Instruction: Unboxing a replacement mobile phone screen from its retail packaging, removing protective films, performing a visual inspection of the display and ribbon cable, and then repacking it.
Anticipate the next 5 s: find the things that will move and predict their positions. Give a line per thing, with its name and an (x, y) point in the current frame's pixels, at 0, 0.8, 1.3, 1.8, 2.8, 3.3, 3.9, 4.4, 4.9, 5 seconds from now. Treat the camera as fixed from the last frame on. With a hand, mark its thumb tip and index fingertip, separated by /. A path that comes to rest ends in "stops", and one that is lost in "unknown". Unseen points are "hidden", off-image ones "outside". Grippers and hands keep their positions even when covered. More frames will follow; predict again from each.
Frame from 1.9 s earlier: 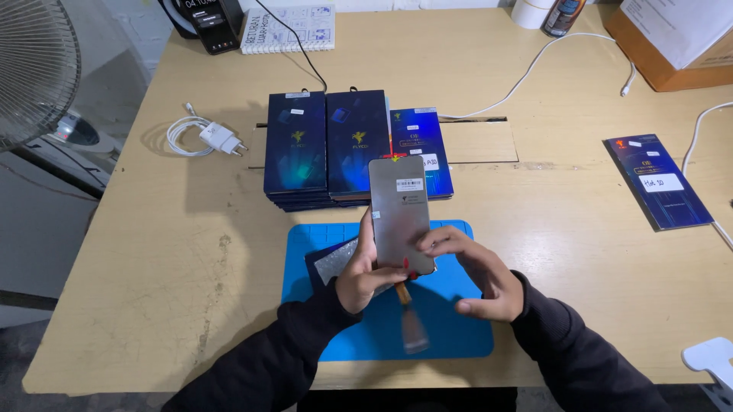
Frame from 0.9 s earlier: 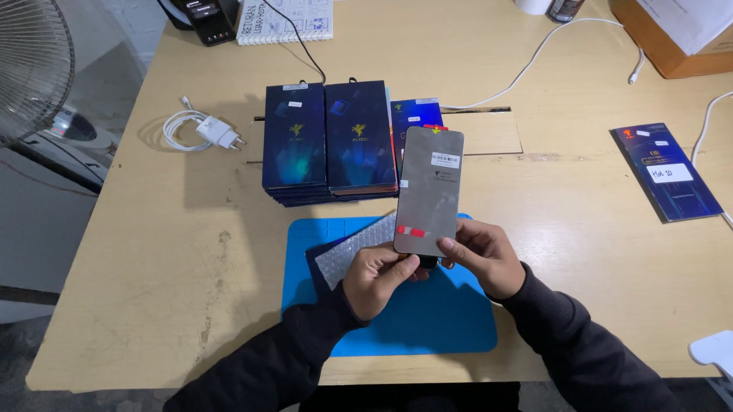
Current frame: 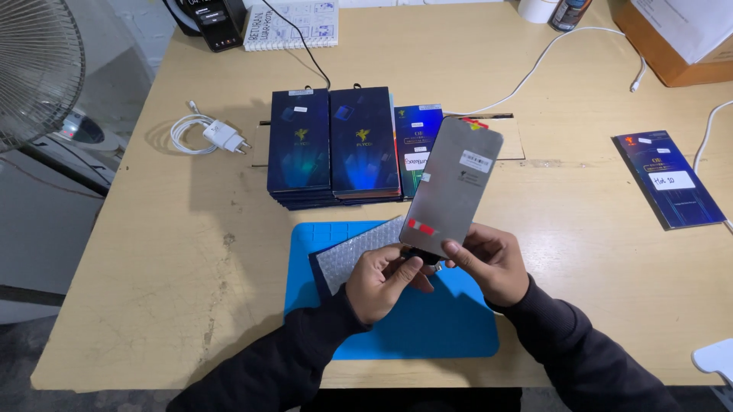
replacement phone screen with ribbon cable: (451, 189) (479, 161) (459, 169) (437, 188) (443, 228) (421, 218) (478, 180) (495, 173) (433, 218) (402, 241)
clear bubble wrap sleeve: (359, 251) (359, 251) (359, 251) (359, 251) (359, 251) (359, 251) (391, 252) stops
left hand: (424, 257)/(433, 270) (431, 291)/(442, 286) (430, 299)/(442, 291) (417, 271)/(434, 272) (416, 252)/(433, 250) (372, 230)/(382, 233) (423, 276)/(392, 212) (423, 273)/(391, 200) (420, 268)/(391, 201) (418, 267)/(393, 203)
right hand: (443, 244)/(439, 240) (479, 202)/(472, 201) (459, 219)/(453, 214) (459, 232)/(446, 230) (442, 288)/(429, 241) (450, 231)/(436, 215) (503, 193)/(501, 191) (527, 183)/(557, 150) (472, 220)/(473, 175) (441, 249)/(433, 203)

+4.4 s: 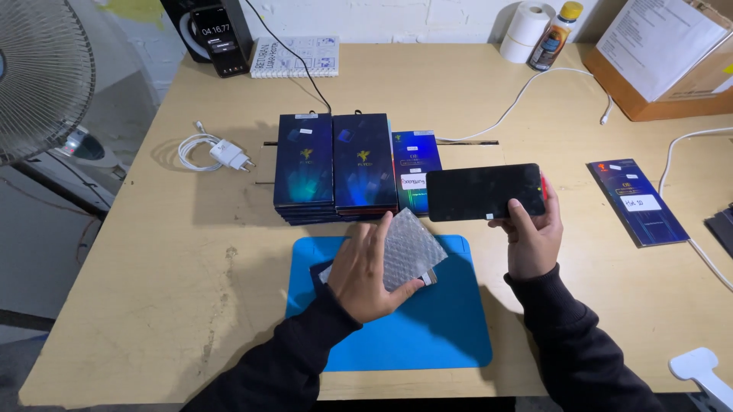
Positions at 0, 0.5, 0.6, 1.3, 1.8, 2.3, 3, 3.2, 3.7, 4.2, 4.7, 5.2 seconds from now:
replacement phone screen with ribbon cable: (484, 192) (429, 232) (401, 253) (471, 261) (446, 314) (444, 302) (449, 311) (451, 318) (460, 284) (490, 210) (462, 222) (427, 247)
clear bubble wrap sleeve: (399, 252) (396, 250) (397, 250) (473, 254) (445, 308) (441, 297) (448, 304) (451, 311) (461, 277) (493, 206) (466, 217) (435, 240)
dark blue holographic screen box: (324, 282) (324, 282) (324, 282) (368, 273) (366, 271) (363, 260) (365, 248) (370, 256) (370, 265) (372, 276) stops
left hand: (421, 282)/(392, 213) (417, 278)/(393, 214) (416, 277)/(394, 216) (419, 302)/(410, 256) (394, 299)/(407, 242) (403, 282)/(386, 208) (409, 267)/(361, 199) (411, 275)/(374, 209) (411, 275)/(374, 221) (411, 289)/(381, 238) (412, 288)/(392, 223) (406, 292)/(402, 228)
right hand: (513, 201)/(538, 172) (465, 233)/(465, 192) (437, 260)/(430, 218) (497, 211)/(486, 188) (424, 265)/(418, 275) (448, 262)/(427, 273) (456, 276)/(439, 284) (457, 286)/(442, 292) (498, 246)/(494, 235) (547, 211)/(545, 205) (512, 209)/(529, 202) (432, 257)/(437, 236)

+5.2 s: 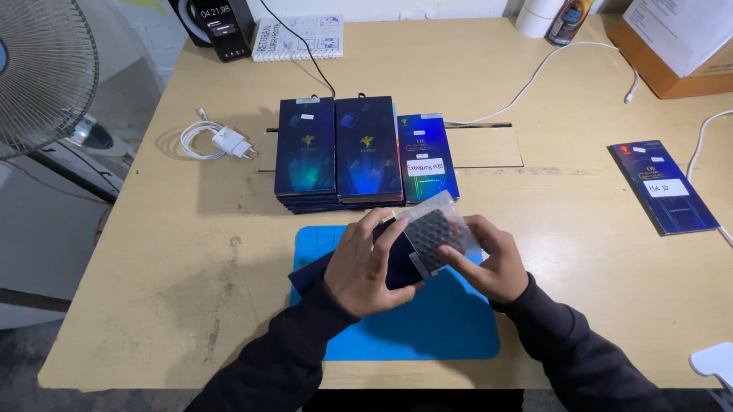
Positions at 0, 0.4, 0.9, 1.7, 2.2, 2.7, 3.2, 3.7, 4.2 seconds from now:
clear bubble wrap sleeve: (438, 233) (427, 232) (419, 239) hidden hidden hidden hidden hidden hidden
dark blue holographic screen box: (372, 263) (374, 261) (378, 262) (368, 270) (371, 272) (398, 271) (427, 275) (437, 289) (432, 291)
left hand: (411, 283)/(405, 219) (423, 279)/(398, 216) (425, 284)/(401, 222) (420, 289)/(390, 241) (388, 247)/(361, 217) (382, 260)/(364, 264) (407, 288)/(396, 272) (414, 297)/(407, 291) (405, 292)/(403, 297)
right hand: (438, 248)/(443, 226) (449, 252)/(444, 221) (433, 276)/(417, 245) (438, 283)/(424, 253) (439, 269)/(432, 264) (442, 280)/(447, 263) (464, 267)/(475, 266) (472, 287)/(493, 270) (468, 290)/(465, 284)

